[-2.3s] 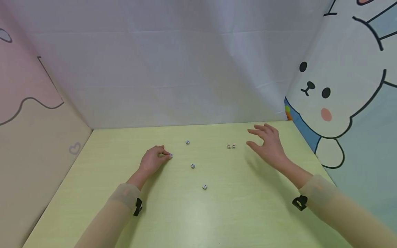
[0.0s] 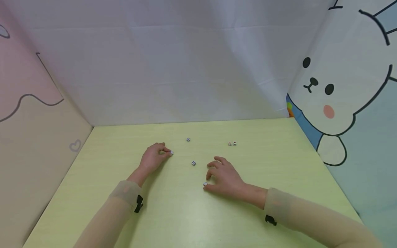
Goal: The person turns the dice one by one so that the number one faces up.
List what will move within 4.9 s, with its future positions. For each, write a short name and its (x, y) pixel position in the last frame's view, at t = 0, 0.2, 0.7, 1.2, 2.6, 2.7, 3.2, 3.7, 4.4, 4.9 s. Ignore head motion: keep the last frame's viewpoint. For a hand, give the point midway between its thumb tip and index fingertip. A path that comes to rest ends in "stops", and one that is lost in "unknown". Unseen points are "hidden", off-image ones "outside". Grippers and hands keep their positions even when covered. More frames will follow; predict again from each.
small white die: (205, 184) (205, 184) (206, 181) (214, 163) (237, 150) (237, 153) (236, 158) stops
right hand: (206, 184) (206, 184) (206, 182) (215, 164) (238, 152) (237, 154) (237, 159) stops

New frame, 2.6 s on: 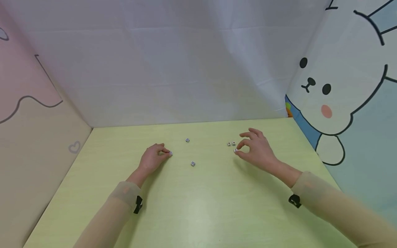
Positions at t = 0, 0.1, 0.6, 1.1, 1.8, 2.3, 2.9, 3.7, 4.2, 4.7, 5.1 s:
small white die: (236, 151) (236, 153) (235, 158) (234, 158) (234, 159) (234, 160) (234, 159) (233, 157) (231, 155) (230, 158) (230, 160)

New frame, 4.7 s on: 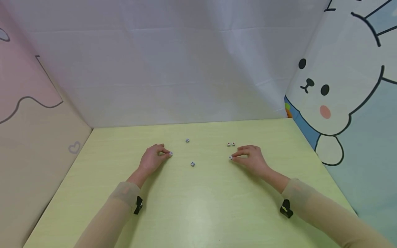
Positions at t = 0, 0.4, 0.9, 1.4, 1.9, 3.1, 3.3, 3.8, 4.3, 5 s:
small white die: (230, 158) (230, 161) (230, 161) (232, 161) (232, 161) (232, 161) (232, 161) (232, 160) (235, 152) (238, 152)
right hand: (232, 158) (231, 160) (231, 162) (233, 162) (235, 160) (233, 161) (233, 162) (233, 161) (237, 153) (240, 152)

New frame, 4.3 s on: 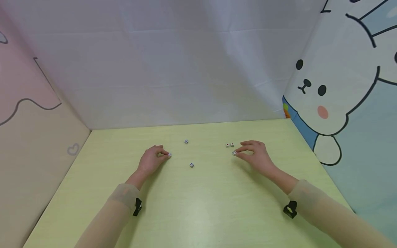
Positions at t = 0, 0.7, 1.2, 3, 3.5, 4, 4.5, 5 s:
small white die: (234, 153) (237, 153) (233, 159) stops
right hand: (235, 153) (239, 153) (235, 159) (237, 160) (238, 159) (235, 160) stops

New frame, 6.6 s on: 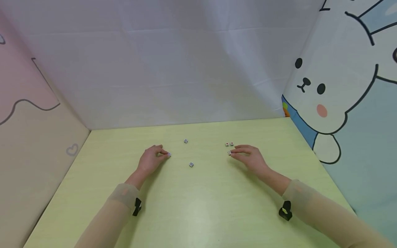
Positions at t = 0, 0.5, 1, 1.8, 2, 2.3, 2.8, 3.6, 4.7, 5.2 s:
small white die: (229, 153) (229, 161) (230, 162) (231, 162) (231, 162) (231, 162) (232, 162) (232, 162) stops
right hand: (230, 154) (231, 162) (232, 163) (233, 160) stops

